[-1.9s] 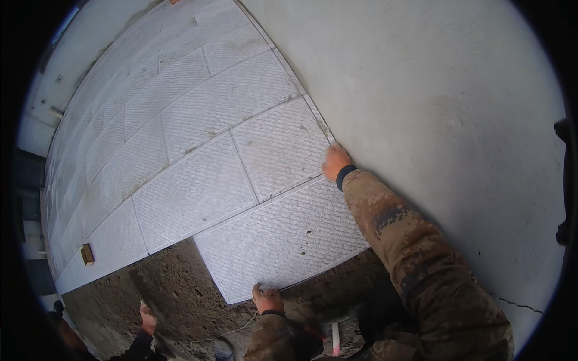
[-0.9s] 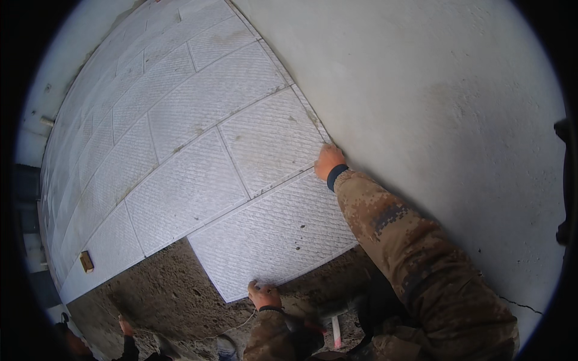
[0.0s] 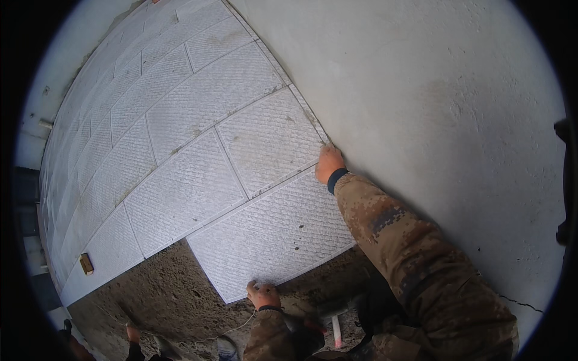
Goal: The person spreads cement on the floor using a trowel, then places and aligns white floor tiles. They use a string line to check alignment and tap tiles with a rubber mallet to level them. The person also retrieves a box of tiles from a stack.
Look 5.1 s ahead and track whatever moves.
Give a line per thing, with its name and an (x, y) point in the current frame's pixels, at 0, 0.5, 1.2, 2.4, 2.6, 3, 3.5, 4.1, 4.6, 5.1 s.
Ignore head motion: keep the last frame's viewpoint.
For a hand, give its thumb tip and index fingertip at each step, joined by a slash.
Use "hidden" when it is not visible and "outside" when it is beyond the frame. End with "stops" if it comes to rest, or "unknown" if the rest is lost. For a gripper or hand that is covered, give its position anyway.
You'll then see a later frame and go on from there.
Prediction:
right hand: (322, 163)/(324, 153) (322, 163)/(324, 152) (322, 165)/(324, 152) (330, 177)/(333, 162) (330, 174)/(333, 156) (329, 174)/(331, 159) (319, 180)/(322, 165) (292, 300)/(284, 284) (303, 300)/(299, 288) (293, 287)/(289, 275)

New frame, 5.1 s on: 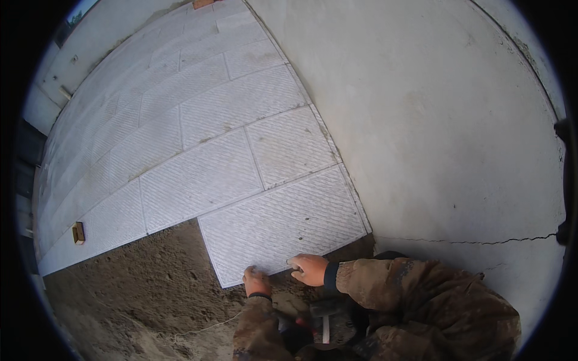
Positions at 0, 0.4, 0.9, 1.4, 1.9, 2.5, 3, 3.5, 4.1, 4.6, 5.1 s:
right hand: (293, 273)/(291, 261) (321, 185)/(325, 171) (323, 153)/(326, 142) (321, 149)/(324, 139) (322, 150)/(324, 139) (292, 213)/(290, 199) (294, 252)/(291, 240) (314, 204)/(316, 188) (324, 154)/(326, 144) (325, 157)/(326, 148) (325, 166)/(327, 153)

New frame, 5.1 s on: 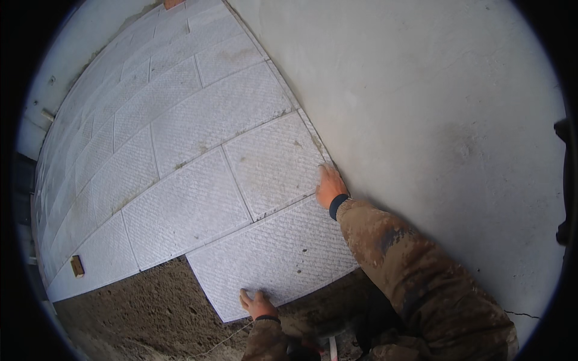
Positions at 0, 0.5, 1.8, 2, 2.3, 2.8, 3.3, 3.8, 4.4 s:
right hand: (321, 183)/(322, 167) (310, 204)/(312, 185) (327, 194)/(331, 177) (326, 186)/(328, 169) (321, 172)/(322, 157) (317, 168)/(319, 156) (316, 164)/(318, 154) stops

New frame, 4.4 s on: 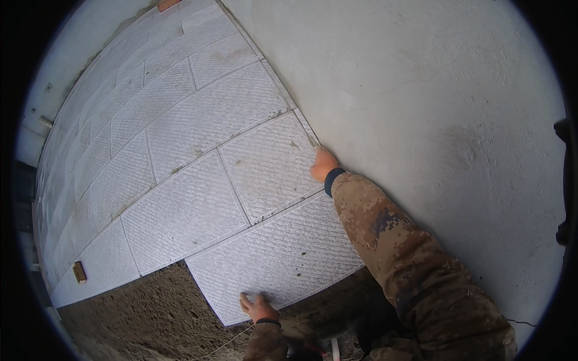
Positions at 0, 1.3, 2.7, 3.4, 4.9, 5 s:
left hand: (265, 305)/(263, 299) (286, 280)/(245, 264) unknown
right hand: (315, 162)/(316, 151) (313, 153)/(313, 144) (298, 127)/(296, 122) (300, 147)/(296, 139) (316, 328)/(315, 317) (316, 328)/(315, 318)

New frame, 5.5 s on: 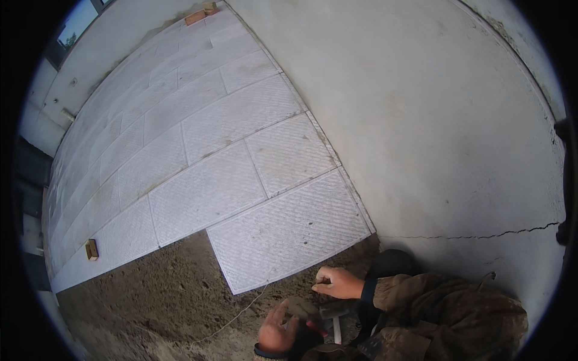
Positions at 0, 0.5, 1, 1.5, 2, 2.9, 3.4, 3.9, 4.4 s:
left hand: (298, 317)/(287, 301) (318, 322)/(311, 308) (316, 321)/(309, 304) (267, 351)/(255, 340) outside/(269, 352) outside outside outside outside
right hand: (315, 288)/(320, 281) (313, 294)/(320, 289) (314, 303)/(315, 296) (319, 303)/(318, 295) (323, 321)/(324, 314) (420, 318)/(423, 320) (431, 302)/(439, 304) outside outside

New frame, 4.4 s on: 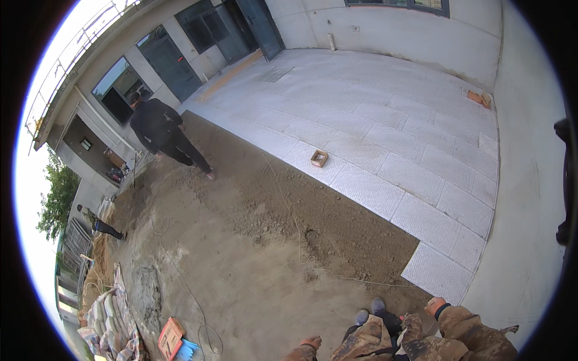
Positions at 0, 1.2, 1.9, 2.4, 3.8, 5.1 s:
left hand: (322, 338)/(321, 338) (291, 314)/(290, 312) (305, 281)/(306, 278) (287, 272)/(287, 270) (259, 276)/(259, 276) (245, 306)/(247, 306)
right hand: (425, 309)/(428, 306) (393, 335)/(395, 336) (387, 344)/(389, 344) (349, 350)/(346, 353) (324, 348)/(326, 351) (337, 304)/(338, 304)

